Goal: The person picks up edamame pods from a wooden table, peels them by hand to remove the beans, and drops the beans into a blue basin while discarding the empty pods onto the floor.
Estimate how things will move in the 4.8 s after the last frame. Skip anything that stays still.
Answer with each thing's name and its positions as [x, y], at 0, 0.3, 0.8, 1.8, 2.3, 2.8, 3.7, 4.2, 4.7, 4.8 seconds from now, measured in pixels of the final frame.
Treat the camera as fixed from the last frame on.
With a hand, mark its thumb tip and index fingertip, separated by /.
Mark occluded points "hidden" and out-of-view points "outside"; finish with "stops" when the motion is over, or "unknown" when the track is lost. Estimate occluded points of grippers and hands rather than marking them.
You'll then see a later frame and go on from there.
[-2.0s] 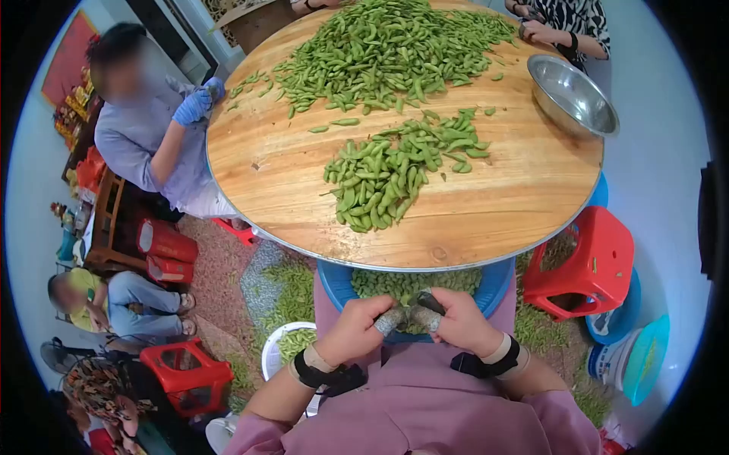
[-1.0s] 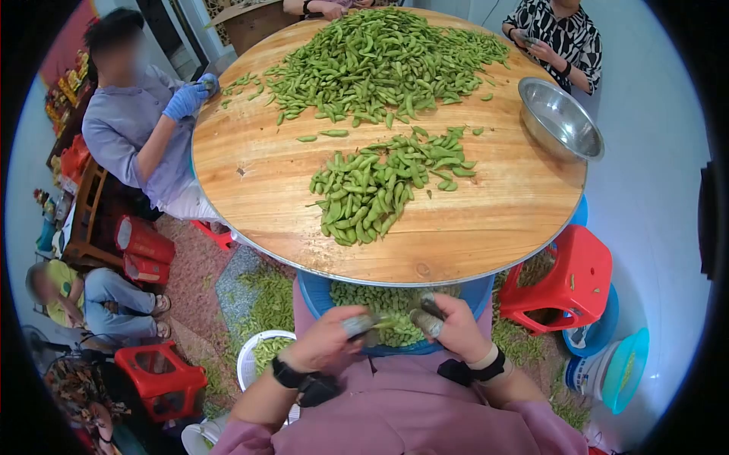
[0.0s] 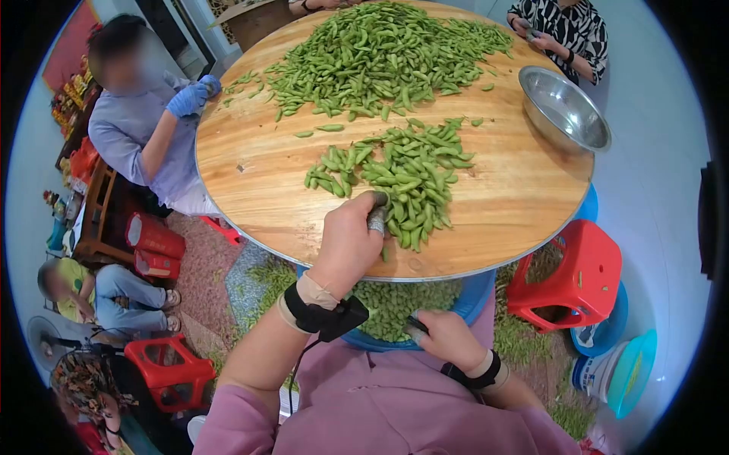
small black peeling tool: [417, 325] [418, 326] [423, 318] [441, 320] [416, 290] [406, 307] [415, 319] [418, 303] [416, 302] [416, 309]
thin plant stem: hidden [351, 190] [299, 217] hidden hidden hidden hidden hidden hidden hidden
green edamame pod: [385, 254] [385, 254] [385, 254] [389, 256] [388, 289] [377, 294] [389, 309] [393, 312] [388, 303] [387, 304]
left hand: [375, 216]/[378, 202] [337, 208]/[342, 190] [272, 249]/[275, 227] [373, 270]/[377, 256] [375, 312]/[375, 294] [371, 308]/[377, 301] [373, 312]/[382, 314] [379, 314]/[389, 319] [380, 313]/[386, 316] [381, 313]/[383, 316]
right hand: [413, 331]/[420, 324] [413, 332]/[420, 324] [416, 327]/[422, 318] [431, 328]/[436, 319] [398, 302]/[396, 302] [395, 319]/[392, 303] [403, 317]/[388, 294] [402, 313]/[398, 312] [401, 316]/[398, 309] [401, 315]/[404, 305]

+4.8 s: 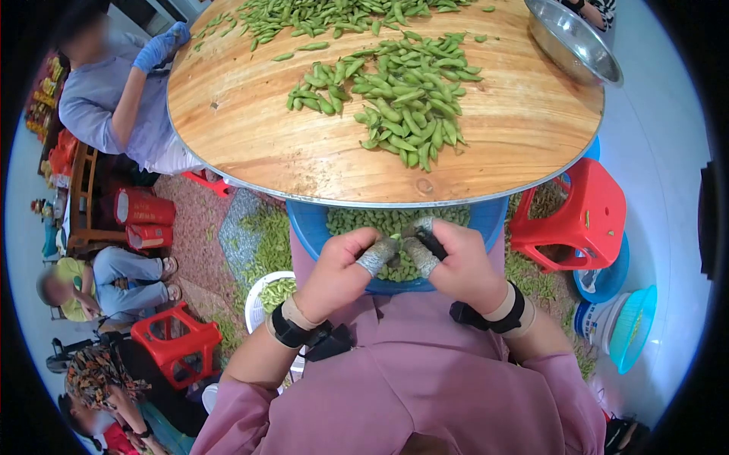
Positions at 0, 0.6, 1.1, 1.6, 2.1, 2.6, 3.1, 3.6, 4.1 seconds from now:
small black peeling tool: [431, 242] [416, 231] [368, 236] [412, 242] [490, 260] [538, 245] [475, 141] [465, 241] [462, 253]
green edamame pod: [395, 238] [332, 260] hidden hidden hidden hidden hidden hidden hidden
green edamame pod: hidden hidden hidden hidden hidden hidden [463, 133] [434, 204] [424, 230]
left hand: [389, 250]/[392, 252] [324, 252]/[336, 256] [242, 289]/[245, 286] [270, 276]/[272, 271] [288, 267]/[294, 263] [310, 254]/[313, 249] [359, 254]/[362, 247] [434, 222]/[448, 214] [416, 251]/[421, 242]
right hand: [414, 250]/[415, 239] [408, 247]/[411, 245] [378, 236]/[364, 225] [381, 231]/[378, 215] [471, 251]/[468, 241] [527, 249]/[531, 236] [468, 150]/[474, 131] [454, 240]/[458, 221] [454, 267]/[442, 237]

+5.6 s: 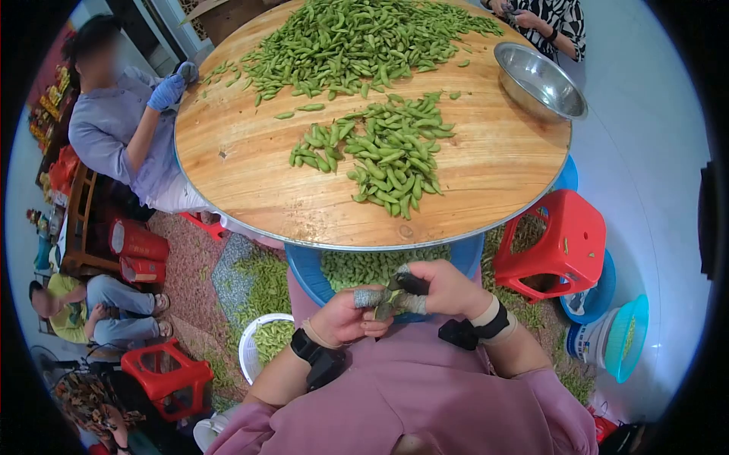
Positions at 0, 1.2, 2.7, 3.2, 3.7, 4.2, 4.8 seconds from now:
small black peeling tool: [412, 283] [416, 271] [409, 283] [414, 284] [412, 279] [416, 265] [416, 274]
green edamame pod: [392, 297] [394, 266] [374, 276] [382, 276] [383, 267] [389, 279] [391, 290]
left hand: [380, 292]/[384, 305] [383, 277]/[387, 262] [366, 283]/[371, 291] [375, 290]/[377, 288] [367, 269]/[376, 276] [378, 279]/[391, 286] [387, 301]/[381, 304]
right hand: [398, 298]/[397, 289] [399, 285]/[398, 266] [405, 298]/[394, 277] [402, 288]/[383, 262] [404, 280]/[394, 266] [399, 273]/[395, 273] [400, 286]/[403, 289]

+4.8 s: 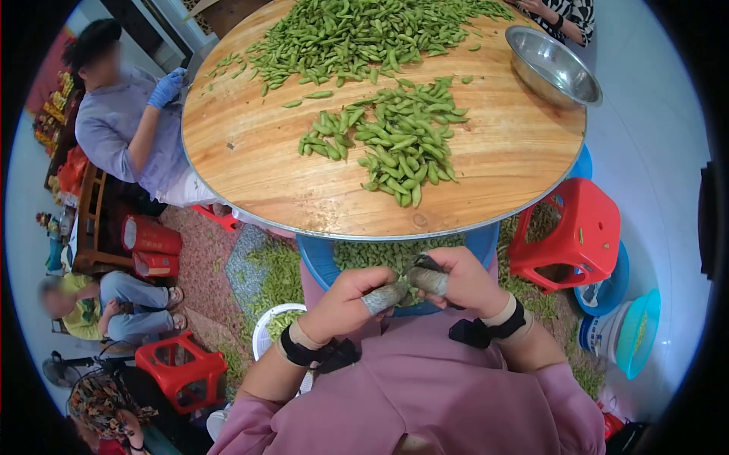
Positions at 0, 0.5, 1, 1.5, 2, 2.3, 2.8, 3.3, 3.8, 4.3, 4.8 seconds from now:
small black peeling tool: [429, 265] [421, 203] [425, 259] [424, 262] [430, 264] [428, 269] [407, 261] [428, 191] [428, 259] [431, 258] [430, 264]
green edamame pod: hidden [406, 198] [389, 235] [397, 252] [403, 260] [407, 255] [385, 269] hidden hidden hidden hidden
green edamame pod: hidden hidden hidden hidden hidden hidden hidden [415, 195] [391, 248] [395, 249] [396, 253]
left hand: [400, 293]/[394, 296] [302, 326]/[288, 321] [393, 244]/[407, 245] [385, 274]/[396, 257] [387, 263]/[400, 272] [389, 258]/[391, 271] [373, 273]/[376, 282] [300, 319]/[289, 313] [389, 268]/[404, 255] [394, 269]/[398, 252] [395, 274]/[396, 253]
right hand: [413, 278]/[417, 280] [419, 210]/[425, 198] [414, 267]/[421, 251] [415, 277]/[407, 253] [417, 274]/[400, 271] [427, 280]/[422, 263] [391, 277]/[390, 265] [433, 201]/[429, 179] [415, 275]/[405, 257] [419, 270]/[414, 241] [421, 274]/[403, 239]

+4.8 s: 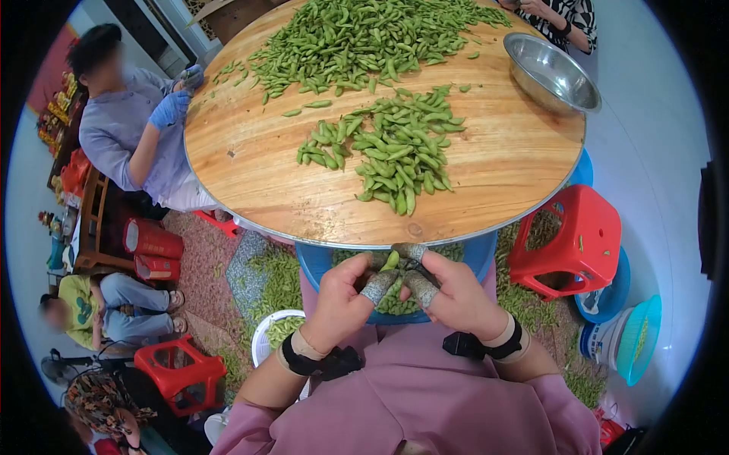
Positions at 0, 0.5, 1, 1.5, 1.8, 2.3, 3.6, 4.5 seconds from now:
small black peeling tool: [424, 273] [420, 270] [426, 277] [423, 277] [423, 281] [417, 282] [446, 217] [426, 279]
green edamame pod: [391, 262] [390, 267] [398, 276] [394, 267] [398, 280] [391, 279] hidden hidden
green edamame pod: hidden hidden hidden hidden hidden hidden [423, 211] [395, 248]
left hand: [389, 282]/[391, 262] [385, 277]/[385, 272] [395, 283]/[401, 279] [386, 275]/[391, 272] [385, 282]/[395, 285] [378, 293]/[384, 286] [367, 298]/[372, 284] [391, 266]/[400, 254]
right hand: [415, 283]/[397, 248] [412, 277]/[392, 265] [421, 290]/[397, 273] [423, 287]/[396, 272] [417, 289]/[404, 283] [418, 294]/[420, 280] [435, 231]/[445, 214] [418, 294]/[416, 272]

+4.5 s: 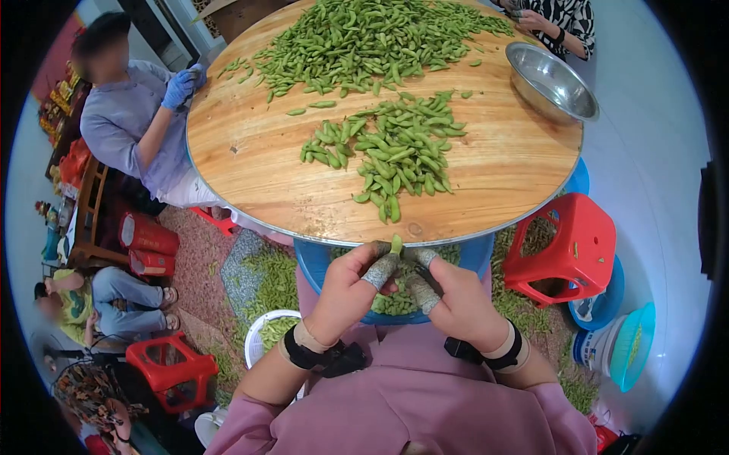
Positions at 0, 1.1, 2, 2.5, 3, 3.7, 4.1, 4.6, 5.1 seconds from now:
small black peeling tool: [426, 276] [443, 303] [429, 264] [424, 267] [433, 271] [443, 198] [400, 282] [415, 274] [428, 294]
green edamame pod: [396, 246] [407, 274] [402, 273] [398, 269] [393, 272] hidden hidden hidden hidden
green edamame pod: hidden hidden hidden hidden hidden [417, 196] [386, 270] [382, 258] [396, 260]
left hand: [391, 264]/[401, 252] [403, 286]/[408, 282] [397, 285]/[403, 288] [387, 279]/[397, 270] [383, 277]/[393, 271] [264, 324]/[267, 314] [341, 263]/[352, 261] [378, 277]/[386, 275] [386, 278]/[381, 270]
right hand: [418, 292]/[416, 270] [426, 286]/[405, 275] [411, 276]/[409, 268] [419, 280]/[420, 265] [422, 276]/[429, 265] [427, 214]/[433, 191] [405, 289]/[389, 262] [407, 287]/[399, 272] [412, 276]/[393, 264]

